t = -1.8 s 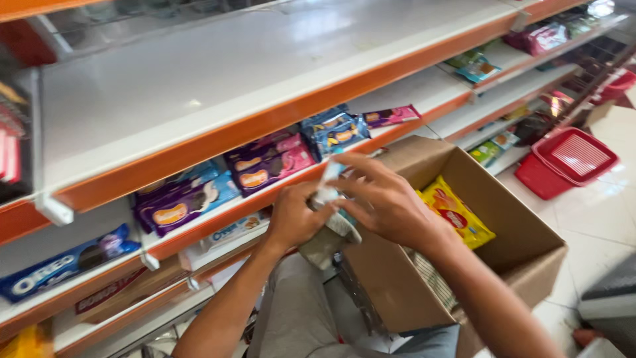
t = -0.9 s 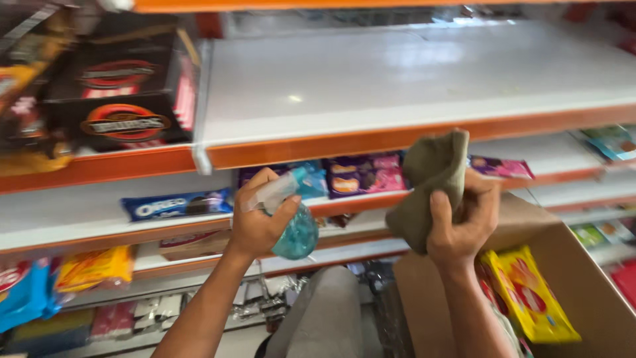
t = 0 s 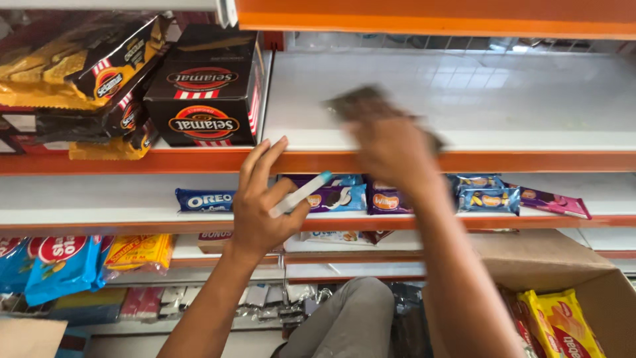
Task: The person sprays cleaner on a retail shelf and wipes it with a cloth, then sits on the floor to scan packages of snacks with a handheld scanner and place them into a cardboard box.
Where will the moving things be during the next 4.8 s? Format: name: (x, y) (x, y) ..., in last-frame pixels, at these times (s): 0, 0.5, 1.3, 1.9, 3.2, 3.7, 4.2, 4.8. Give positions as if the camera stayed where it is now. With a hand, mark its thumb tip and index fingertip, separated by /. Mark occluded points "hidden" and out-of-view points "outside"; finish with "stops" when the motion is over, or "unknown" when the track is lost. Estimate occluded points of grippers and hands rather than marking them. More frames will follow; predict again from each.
blue spray bottle: (296, 201) (292, 195) (379, 203) (455, 197) (339, 203) (303, 207) (306, 210) (319, 211)
olive green cloth: (376, 115) (434, 114) (505, 121) (500, 131) (417, 130) (328, 121) (328, 131) (327, 121)
left hand: (303, 200)/(295, 194) (297, 191)/(296, 189) (385, 207)/(380, 198) (460, 201)/(457, 186) (352, 199)/(351, 195) (315, 203)/(319, 193) (322, 200)/(322, 193) (333, 200)/(335, 191)
right hand: (348, 127)/(343, 106) (420, 135)/(421, 117) (497, 133)/(501, 120) (506, 153)/(503, 132) (418, 151)/(413, 128) (316, 138)/(315, 114) (328, 150)/(319, 128) (316, 140)/(314, 125)

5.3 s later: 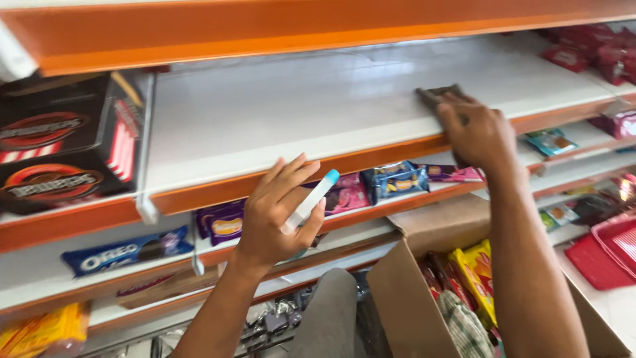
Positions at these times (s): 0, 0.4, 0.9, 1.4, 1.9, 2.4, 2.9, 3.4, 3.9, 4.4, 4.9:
blue spray bottle: (306, 209) (374, 215) (384, 203) (395, 190) (400, 170) (402, 167) (399, 168) (421, 159) (468, 170) (460, 171) (456, 174)
olive green cloth: (447, 107) (511, 111) (503, 111) (503, 105) (441, 126) (438, 117) (471, 104) (467, 96) (574, 88) (545, 109) (554, 96)
left hand: (319, 201)/(316, 194) (395, 176)/(405, 146) (433, 147)/(418, 156) (443, 151)/(427, 151) (446, 138)/(432, 129) (440, 122)/(430, 118) (444, 128)/(423, 133) (475, 128)/(449, 122) (525, 141)/(490, 136) (512, 142)/(481, 134) (509, 144)/(480, 137)
right hand: (437, 109)/(440, 101) (502, 105)/(502, 96) (497, 110)/(498, 101) (493, 108)/(493, 97) (465, 101)/(458, 104) (422, 144)/(419, 115) (479, 115)/(465, 100) (472, 120)/(455, 98) (576, 83)/(568, 75) (548, 126)/(538, 101) (551, 102)/(538, 94)

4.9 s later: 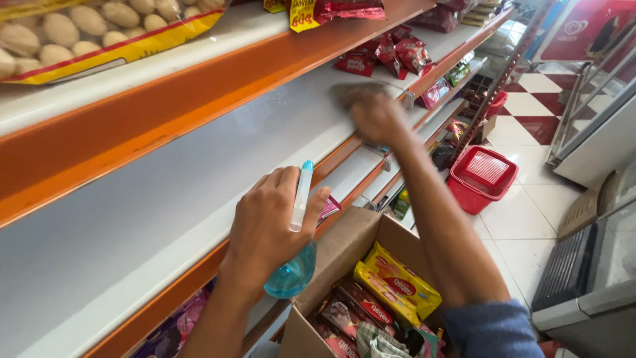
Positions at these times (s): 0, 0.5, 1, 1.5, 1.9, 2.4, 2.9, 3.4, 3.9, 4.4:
blue spray bottle: (294, 239) (222, 296) outside outside outside outside outside outside outside outside
olive green cloth: (358, 99) (323, 120) (185, 227) (134, 236) (24, 330) outside (71, 311) (81, 305) (115, 247) outside
left hand: (324, 189)/(301, 186) (244, 240)/(218, 248) (131, 337)/(115, 319) outside outside outside outside outside outside outside
right hand: (357, 107)/(347, 100) (328, 124)/(315, 114) (212, 256)/(175, 233) (130, 271)/(110, 250) outside/(24, 351) outside (121, 311)/(75, 309) (129, 308)/(81, 303) (145, 257)/(134, 249) outside

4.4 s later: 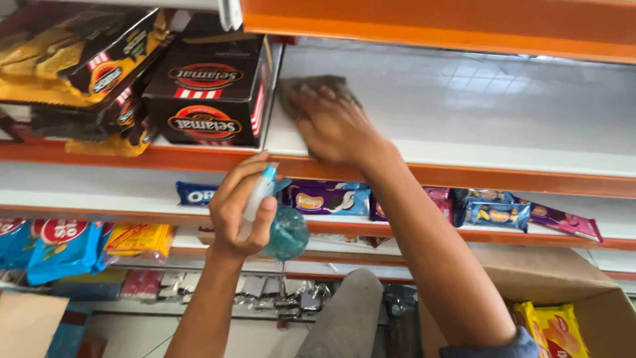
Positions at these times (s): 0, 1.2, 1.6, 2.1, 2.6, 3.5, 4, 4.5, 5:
blue spray bottle: (275, 219) (313, 221) (392, 220) (446, 211) (518, 213) (540, 207) (564, 209) (565, 213) (578, 208)
olive green cloth: (316, 99) (394, 120) (558, 126) (613, 133) (593, 144) outside outside outside outside
left hand: (273, 195)/(274, 177) (332, 195)/(321, 175) (424, 197)/(410, 174) (481, 195)/(461, 175) (570, 201)/(553, 167) (615, 186)/(585, 159) outside/(619, 154) outside/(615, 160) outside/(626, 165)
right hand: (299, 119)/(294, 99) (399, 149)/(387, 128) (533, 133)/(531, 118) (607, 142)/(602, 148) (602, 177)/(587, 145) outside outside outside outside

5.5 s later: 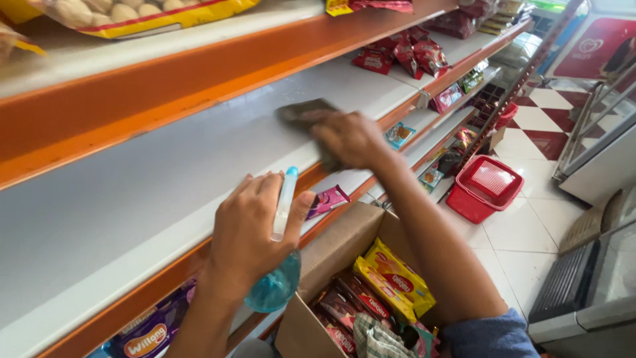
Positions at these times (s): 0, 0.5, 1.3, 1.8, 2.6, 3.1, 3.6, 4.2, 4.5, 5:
blue spray bottle: (277, 251) (291, 241) (289, 246) (198, 337) outside outside outside outside outside outside
olive green cloth: (313, 122) (337, 122) (299, 131) (295, 132) (128, 243) (123, 245) outside outside outside outside
left hand: (310, 193)/(284, 196) (321, 186)/(295, 183) (321, 197)/(291, 169) (225, 286)/(197, 250) outside outside outside outside outside outside
right hand: (320, 132)/(312, 121) (343, 134)/(333, 120) (314, 154)/(299, 143) (287, 152)/(282, 139) (137, 287)/(119, 266) (127, 275)/(113, 252) outside outside outside outside

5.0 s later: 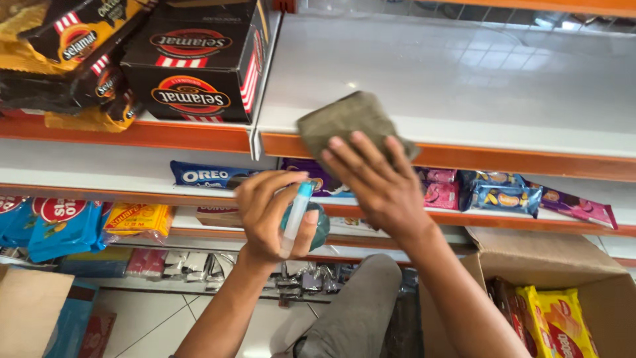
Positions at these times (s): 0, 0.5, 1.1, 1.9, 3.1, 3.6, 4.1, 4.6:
blue spray bottle: (302, 221) (339, 215) (288, 221) (445, 216) (486, 198) (484, 197) (486, 200) (559, 222)
olive green cloth: (350, 129) (473, 135) (315, 129) outside (531, 137) (622, 141) outside (631, 152)
left hand: (313, 209)/(303, 188) (355, 176)/(350, 176) (286, 206)/(285, 183) (491, 182)/(479, 178) (520, 193)/(510, 167) (518, 184)/(504, 166) (526, 185)/(514, 169) (622, 215)/(606, 180)
right hand: (351, 179)/(326, 152) (447, 176)/(449, 147) (317, 173)/(294, 148) outside (530, 171)/(554, 135) (620, 169)/outside outside (611, 191)/outside

